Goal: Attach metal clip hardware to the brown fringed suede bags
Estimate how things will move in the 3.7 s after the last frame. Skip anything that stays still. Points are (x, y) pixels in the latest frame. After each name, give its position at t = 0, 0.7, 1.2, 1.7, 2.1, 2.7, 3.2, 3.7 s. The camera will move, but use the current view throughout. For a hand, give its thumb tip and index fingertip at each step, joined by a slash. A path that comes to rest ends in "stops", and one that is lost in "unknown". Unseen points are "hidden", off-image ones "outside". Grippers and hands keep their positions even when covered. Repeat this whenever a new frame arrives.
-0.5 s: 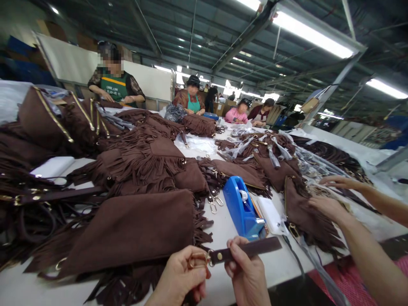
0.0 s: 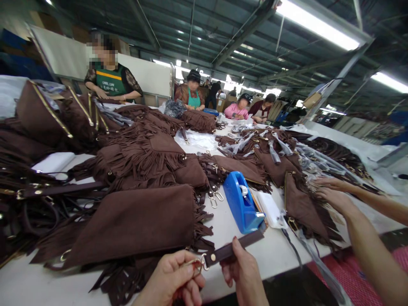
brown strap with metal clip: (228, 251) (199, 274) (192, 285) (205, 271) (209, 274) (195, 251) (190, 239) (223, 263)
left hand: (201, 261)/(200, 269) (195, 258)/(193, 267) (192, 266)/(192, 273) (189, 247)/(195, 235) (186, 235)/(192, 228) (180, 236)/(183, 234) (183, 244)/(186, 246) (178, 246)/(179, 245)
right hand: (232, 241)/(220, 261) (199, 279)/(192, 265) (198, 291)/(189, 277) (208, 276)/(201, 271) (211, 276)/(204, 274) (199, 256)/(191, 252) (195, 242)/(189, 240) (190, 241)/(187, 233)

